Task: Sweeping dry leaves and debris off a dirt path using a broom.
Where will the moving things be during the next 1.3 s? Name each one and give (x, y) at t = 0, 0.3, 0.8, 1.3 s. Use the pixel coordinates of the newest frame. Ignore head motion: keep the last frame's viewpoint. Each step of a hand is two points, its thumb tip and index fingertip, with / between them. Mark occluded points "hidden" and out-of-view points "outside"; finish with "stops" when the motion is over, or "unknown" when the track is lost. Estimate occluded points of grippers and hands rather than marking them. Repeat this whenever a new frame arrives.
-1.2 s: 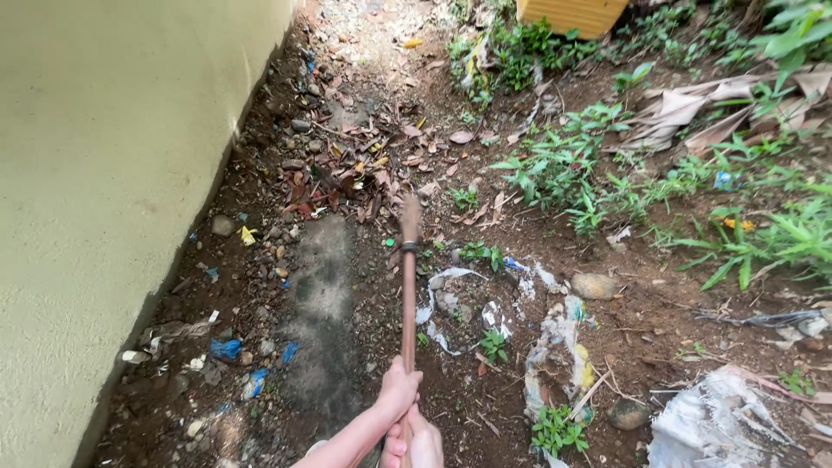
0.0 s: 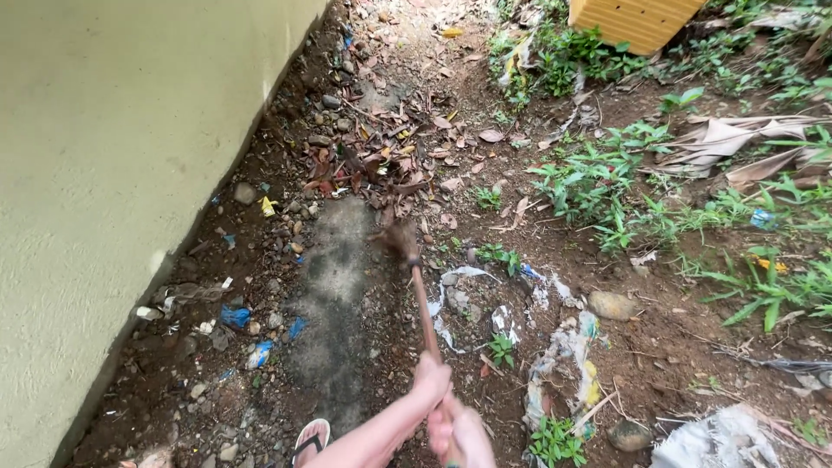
stick broom with wooden handle: (424, 312) (460, 263) (491, 315) (522, 297)
left hand: (443, 369)/(433, 360) (476, 332)/(462, 318) (513, 362)/(501, 356) (524, 361)/(504, 343)
right hand: (445, 394)/(430, 405) (478, 365)/(465, 376) (522, 384)/(512, 402) (527, 392)/(510, 401)

